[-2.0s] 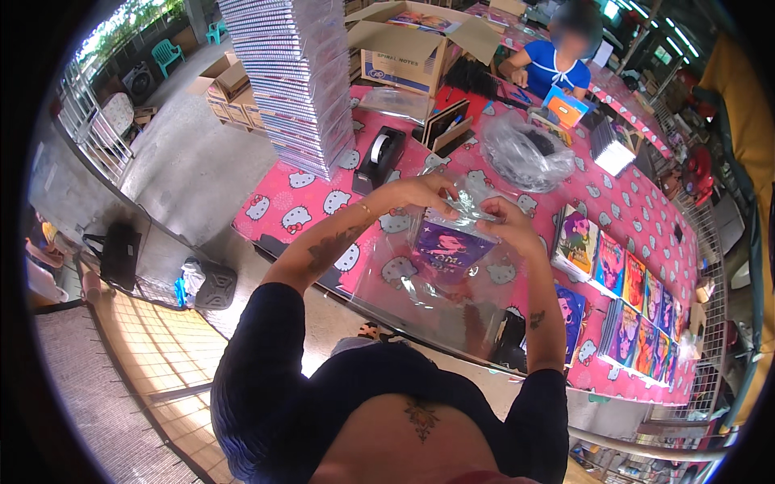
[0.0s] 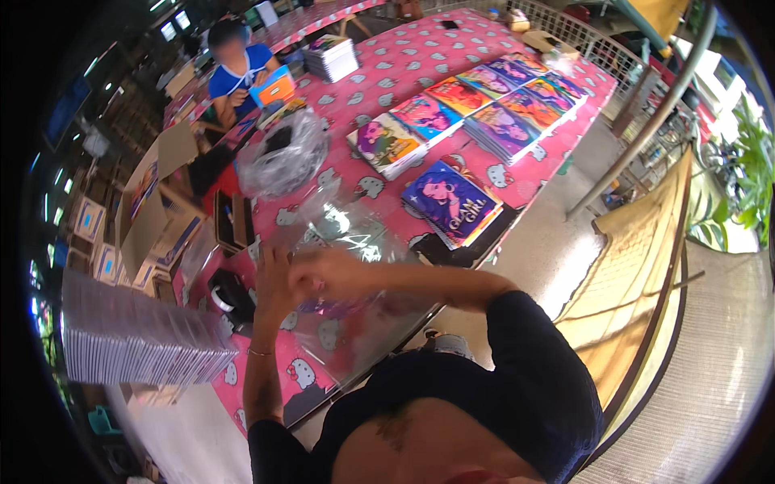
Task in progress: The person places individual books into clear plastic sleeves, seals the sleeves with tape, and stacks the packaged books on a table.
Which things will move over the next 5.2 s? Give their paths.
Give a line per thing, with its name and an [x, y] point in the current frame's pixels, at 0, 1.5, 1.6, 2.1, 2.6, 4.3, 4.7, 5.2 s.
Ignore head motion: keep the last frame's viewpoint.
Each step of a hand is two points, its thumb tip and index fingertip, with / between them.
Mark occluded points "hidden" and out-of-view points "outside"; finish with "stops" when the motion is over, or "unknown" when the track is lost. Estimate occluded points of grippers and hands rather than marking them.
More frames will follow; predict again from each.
plastic-wrapped bundle of purple notebooks: [333, 300] [328, 293] [323, 299] [326, 306] [347, 290] [338, 286] [338, 295] [339, 285]
left hand: [313, 280]/[291, 252] [247, 336]/[249, 333] [249, 342]/[250, 342] [276, 275]/[271, 262] [295, 252]/[294, 249] [301, 271]/[298, 253] [323, 299]/[314, 281] [320, 264]/[296, 249]
right hand: [309, 298]/[287, 284] [299, 284]/[285, 258] [301, 291]/[287, 267] [292, 309]/[279, 275] [343, 296]/[317, 270] [318, 256]/[290, 217] [347, 277]/[326, 267] [330, 254]/[318, 234]

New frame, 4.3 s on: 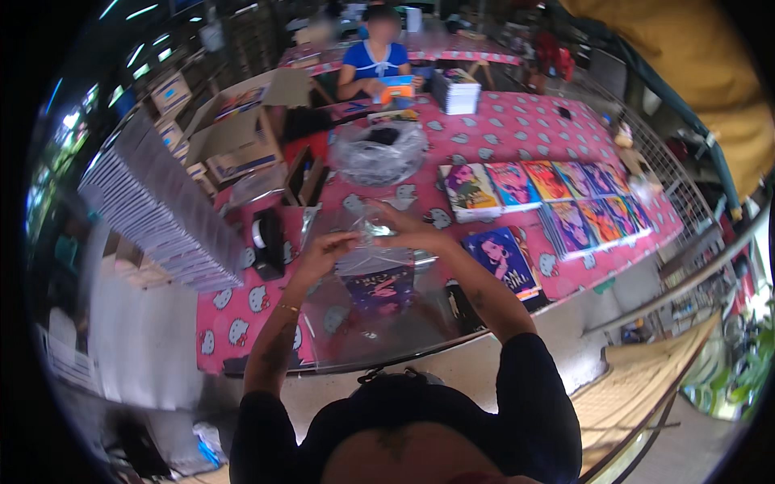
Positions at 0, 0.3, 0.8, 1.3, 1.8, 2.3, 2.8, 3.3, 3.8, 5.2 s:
plastic-wrapped bundle of purple notebooks: [377, 281] [374, 287] [378, 280] [386, 276] [377, 277] [377, 276] [378, 277] [274, 314] [210, 321] [213, 311]
stack of notebooks with purple front and blue back: [503, 264] [503, 264] [503, 264] [503, 264] [503, 264] [503, 264] [503, 264] [503, 264] [493, 262] [540, 257]
left hand: [350, 251]/[355, 236] [357, 283]/[359, 264] [370, 255]/[358, 231] [310, 228]/[307, 224] [267, 276]/[270, 275] [374, 244]/[370, 237] [335, 264]/[345, 242] [259, 324]/[253, 320] [202, 332]/[203, 341] [516, 274]/[515, 242]
right hand: [375, 247]/[369, 203] [388, 278]/[376, 260] [384, 252]/[383, 230] [392, 244]/[392, 235] [387, 245]/[386, 233] [386, 246]/[385, 232] [408, 265]/[413, 225] [373, 268]/[370, 243] [502, 246]/[505, 238] [590, 263]/[556, 237]

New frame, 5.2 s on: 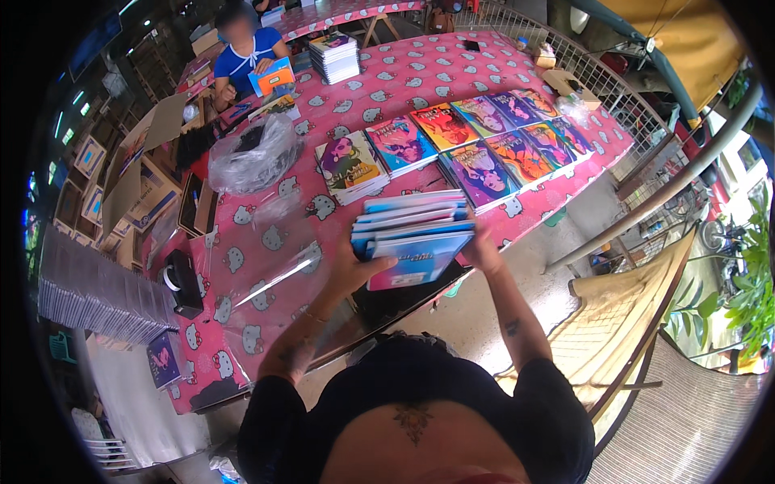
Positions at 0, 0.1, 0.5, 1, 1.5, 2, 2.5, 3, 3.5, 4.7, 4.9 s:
stack of notebooks with purple front and blue back: [413, 238] [402, 249] [402, 248] [395, 254] [407, 252] [296, 287] [265, 283] stops
clear plastic wrapping sheet: [276, 290] [276, 290] [276, 290] [276, 290] [276, 290] [276, 290] [276, 290] [268, 290] [259, 284] [269, 273] [269, 270]
left hand: [393, 262]/[383, 224] [387, 268]/[378, 240] [391, 266]/[380, 242] [373, 273]/[361, 231] [402, 269]/[394, 218] [280, 294]/[277, 293] [248, 292]/[233, 298] [270, 359]/[269, 354] [234, 341]/[234, 334] [235, 303]/[240, 304] [225, 309]/[231, 309]
right hand: [490, 228]/[448, 199] [434, 262]/[439, 213] [419, 264]/[433, 218] [409, 275]/[424, 234] [413, 273]/[421, 235] [334, 287]/[335, 275] [304, 265]/[313, 262] [324, 335]/[319, 332] [322, 313]/[323, 307] [310, 260]/[315, 267] [308, 253]/[318, 240]

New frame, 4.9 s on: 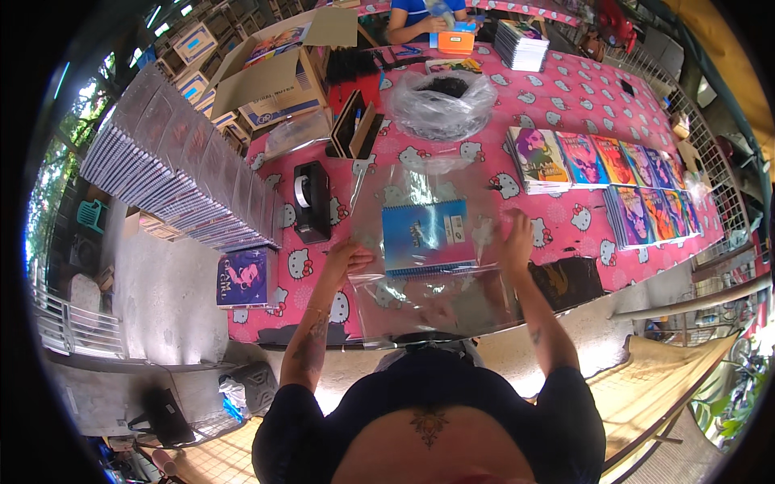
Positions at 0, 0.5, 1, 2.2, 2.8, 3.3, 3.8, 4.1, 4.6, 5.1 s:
left hand: [358, 246]/[362, 248] [410, 176]/[413, 170] [414, 170]/[415, 162] [427, 247]/[430, 231] [305, 221]/[304, 219] [298, 234]/[295, 236] [433, 249]/[411, 252] [431, 272]/[423, 263] [370, 255]/[372, 241] [405, 261]/[388, 223]
right hand: [490, 226]/[501, 217] [414, 297]/[411, 263] [419, 292]/[414, 259] [438, 266]/[435, 235] [448, 271]/[443, 244] [448, 273]/[445, 248] [440, 274]/[438, 249] [424, 235]/[424, 211] [455, 178]/[444, 193] [445, 247]/[443, 202]

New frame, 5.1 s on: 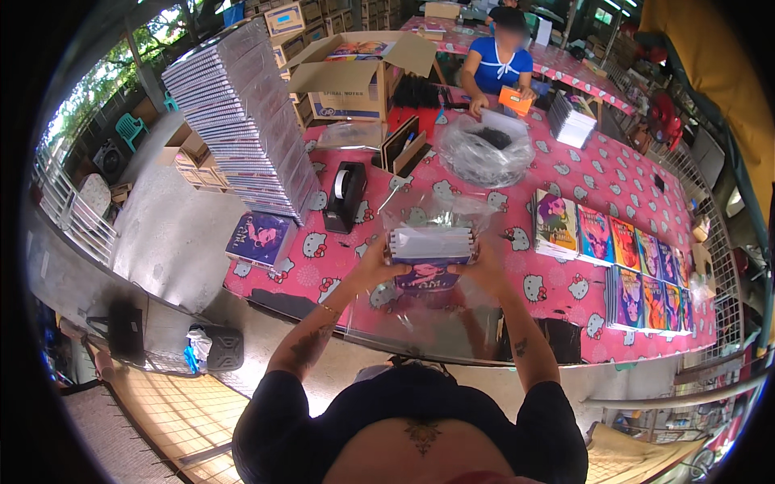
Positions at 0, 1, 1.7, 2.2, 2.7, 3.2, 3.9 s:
clear plastic wrapping sheet: [432, 238] [419, 242] [432, 249] [432, 255] [431, 242] [429, 252] [428, 245]
left hand: [409, 271]/[405, 235] [332, 225]/[332, 219] [437, 225]/[442, 222] [440, 235]/[448, 204] [411, 228]/[418, 204] [413, 250]/[413, 232] [395, 190]/[395, 190]
right hand: [447, 270]/[458, 232] [396, 246]/[405, 213] [446, 280]/[447, 243] [441, 278]/[434, 249] [438, 216]/[430, 194] [441, 256]/[444, 244] [445, 230]/[444, 221]

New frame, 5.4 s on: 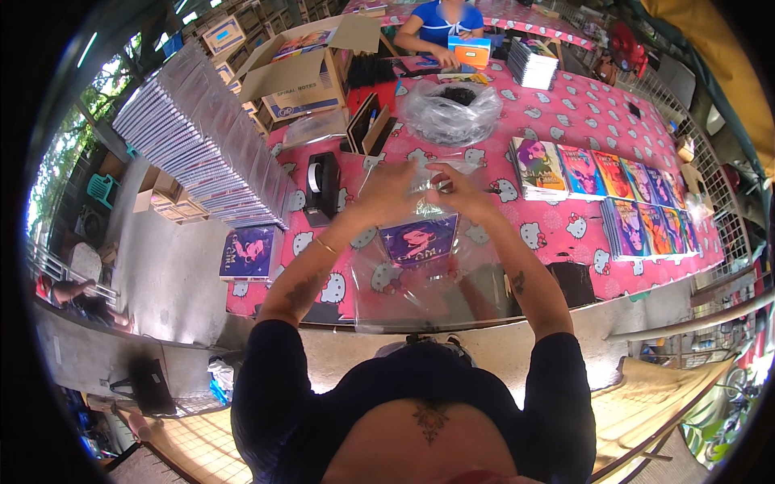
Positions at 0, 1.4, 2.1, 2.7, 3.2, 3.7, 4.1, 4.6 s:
stack of notebooks with purple front and blue back: [419, 232] [417, 247] [411, 251] [403, 257] [418, 242] [426, 249] [430, 246] [432, 251]
clear plastic wrapping sheet: [419, 215] [416, 229] [409, 234] [396, 239] [414, 216] [424, 230] [427, 229] [432, 234]
left hand: [420, 197]/[408, 173] [309, 201]/[308, 208] [315, 207]/[315, 211] [371, 205]/[378, 196] [374, 203]/[375, 196] [425, 212]/[429, 206] [414, 214]/[418, 206] [431, 212]/[424, 188]
right hand: [427, 192]/[428, 170] [407, 231]/[405, 200] [389, 229]/[391, 198] [382, 226]/[384, 200] [437, 227]/[445, 188] [450, 251]/[439, 230] [450, 261]/[437, 237] [441, 243]/[428, 230]

